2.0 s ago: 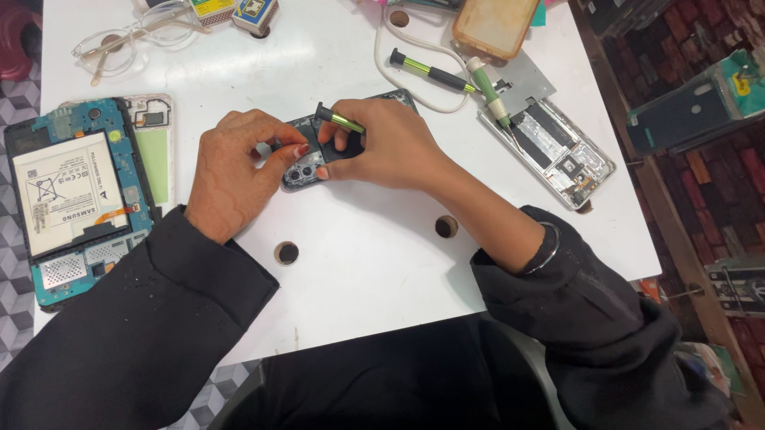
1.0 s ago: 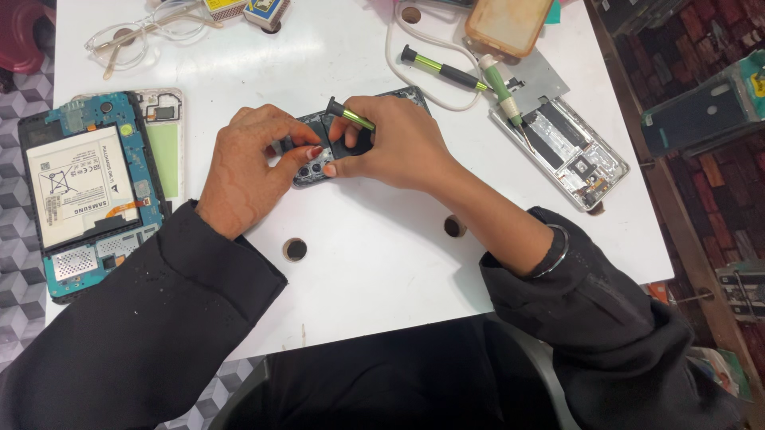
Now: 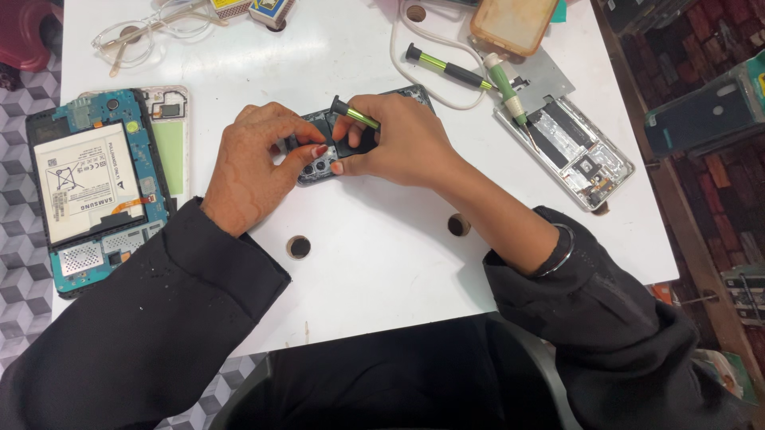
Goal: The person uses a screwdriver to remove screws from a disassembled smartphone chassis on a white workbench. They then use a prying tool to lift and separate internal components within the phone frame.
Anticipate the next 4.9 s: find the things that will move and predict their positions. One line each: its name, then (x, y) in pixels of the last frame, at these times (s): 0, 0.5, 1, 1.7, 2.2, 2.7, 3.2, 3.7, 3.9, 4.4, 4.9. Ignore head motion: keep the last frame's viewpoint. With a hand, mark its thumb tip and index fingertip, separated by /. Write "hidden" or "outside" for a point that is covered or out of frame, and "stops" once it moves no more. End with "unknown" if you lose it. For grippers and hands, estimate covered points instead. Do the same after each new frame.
right hand: (335, 178)/(347, 145) (338, 168)/(349, 145) stops

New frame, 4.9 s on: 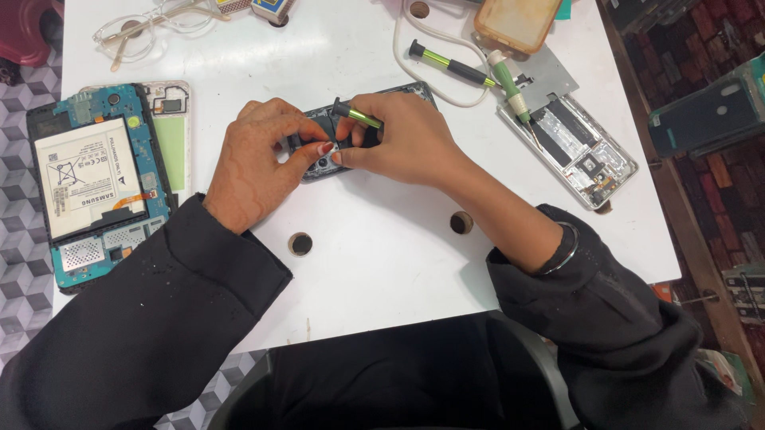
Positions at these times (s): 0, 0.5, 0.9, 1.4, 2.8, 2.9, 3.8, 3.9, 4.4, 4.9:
green and black precision screwdriver: (369, 121) (370, 120) (370, 120) (370, 119) (367, 113) (366, 113) (372, 101) (367, 106) (365, 106) (339, 111)
left hand: (326, 151)/(323, 139) (326, 151)/(323, 140) (327, 152)/(324, 141) (332, 168)/(325, 146) (336, 169)/(325, 142) (337, 168)/(325, 141) (328, 155)/(323, 135) (327, 157)/(322, 136) (329, 159)/(324, 137) (320, 170)/(331, 149)
right hand: (338, 161)/(352, 144) (335, 163)/(352, 143) (339, 159)/(353, 144) (341, 159)/(351, 143) (340, 144)/(347, 134) (340, 144)/(347, 134) (384, 63)/(366, 90) (373, 67)/(360, 94) (371, 69)/(358, 97) (334, 126)/(341, 60)

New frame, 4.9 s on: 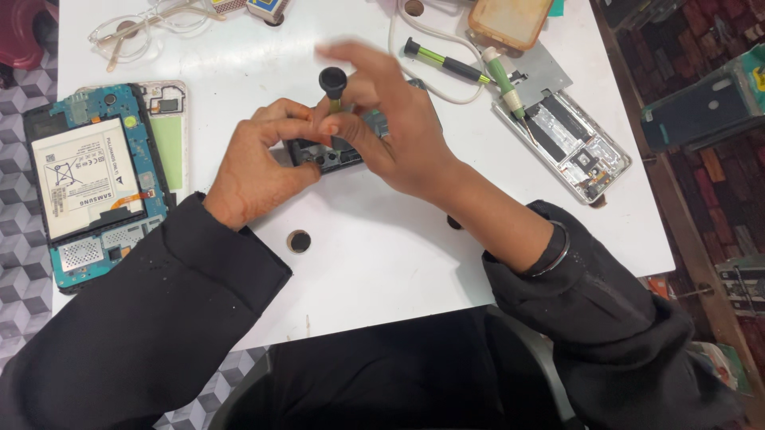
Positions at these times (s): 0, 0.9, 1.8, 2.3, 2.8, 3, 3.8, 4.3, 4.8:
green and black precision screwdriver: (335, 110) (341, 118) (332, 123) (333, 123) (328, 123) (334, 117) (345, 122) (341, 117) (331, 135)
black opened smartphone chassis: (359, 129) (356, 129) (356, 129) (356, 129) (356, 129) (356, 129) (366, 127) (364, 125) (374, 124)
left hand: (317, 169)/(328, 148) (244, 124)/(258, 96) (237, 128)/(244, 75) (248, 104)/(249, 104) (246, 130)/(247, 110) (249, 135)/(246, 108) (312, 142)/(321, 114) (321, 142)/(319, 127) (314, 145)/(322, 112)
right hand: (329, 125)/(335, 59) (329, 157)/(341, 82) (318, 147)/(331, 95) (329, 136)/(328, 95) (318, 150)/(329, 98) (340, 127)/(336, 87) (344, 149)/(346, 100) (344, 145)/(338, 77) (326, 163)/(318, 111)

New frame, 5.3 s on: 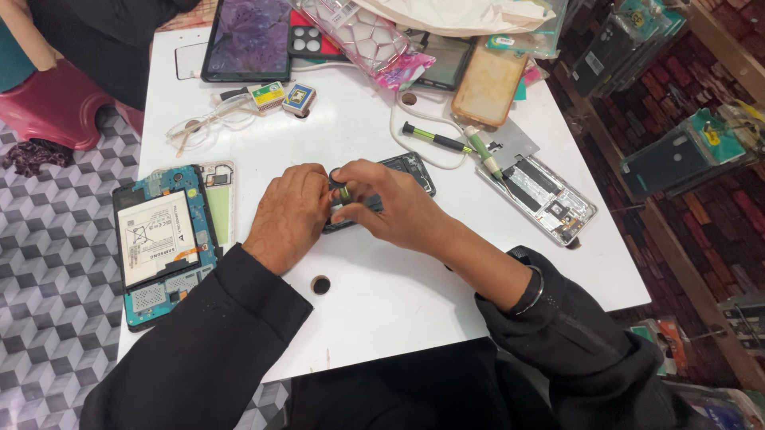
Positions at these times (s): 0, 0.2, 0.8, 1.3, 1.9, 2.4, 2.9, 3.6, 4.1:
green and black precision screwdriver: (344, 193) (343, 195) (356, 177) (363, 185) (381, 147) (375, 203) (373, 206) (406, 155) (415, 147)
left hand: (330, 197)/(325, 189) (329, 200)/(327, 190) (330, 202)/(327, 195) (332, 198)/(328, 192) (334, 202)/(334, 197) (336, 204)/(342, 198) (337, 215)/(339, 206) (353, 229)/(342, 187) (330, 238)/(325, 187)
right hand: (337, 219)/(343, 171) (335, 233)/(341, 176) (356, 199)/(363, 153) (348, 201)/(372, 160) (379, 169)/(373, 146) (351, 211)/(340, 193) (368, 209)/(352, 203) (386, 161)/(383, 144) (392, 157)/(394, 144)

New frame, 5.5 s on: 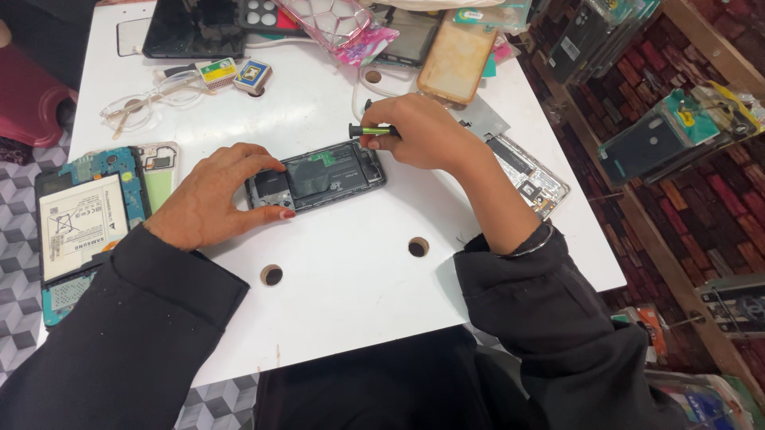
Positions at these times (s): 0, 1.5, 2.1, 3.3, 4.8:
green and black precision screwdriver: (384, 131) (382, 130) (381, 134) (380, 141) (358, 83)
right hand: (371, 146)/(368, 137) (372, 142)/(365, 132) (368, 154)/(365, 145) (370, 162)/(361, 154) (361, 96)/(358, 84)

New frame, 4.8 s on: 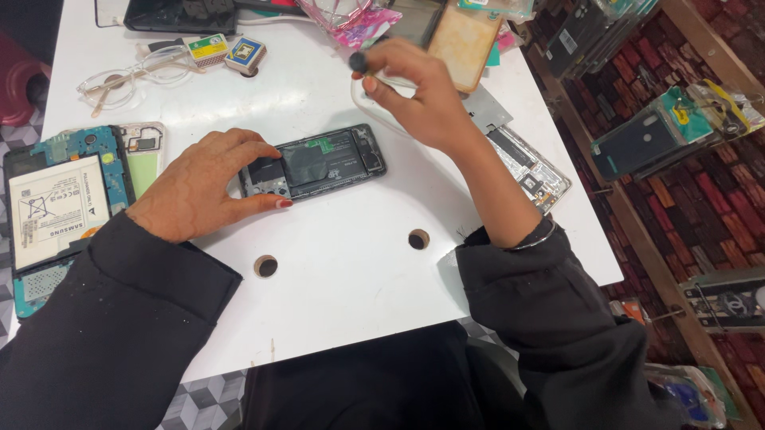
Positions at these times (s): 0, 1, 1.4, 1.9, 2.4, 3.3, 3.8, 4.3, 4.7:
green and black precision screwdriver: (363, 72) (373, 91) (375, 89) (369, 94) (376, 102) (375, 101) (354, 96) (352, 114) (356, 114)
left hand: (284, 208)/(273, 158) (285, 207)/(274, 159) (285, 207)/(275, 159) (283, 206)/(275, 157) (289, 200)/(281, 152) (325, 189)/(311, 141) (360, 179)/(337, 129) (352, 192)/(349, 155) (347, 201)/(348, 164)
right hand: (366, 86)/(364, 73) (376, 72)/(389, 36) (380, 71)/(392, 35) (368, 88)/(381, 56) (367, 102)/(392, 74) (360, 123)/(387, 70) (347, 117)/(359, 66) (356, 128)/(354, 84) (339, 152)/(355, 78)

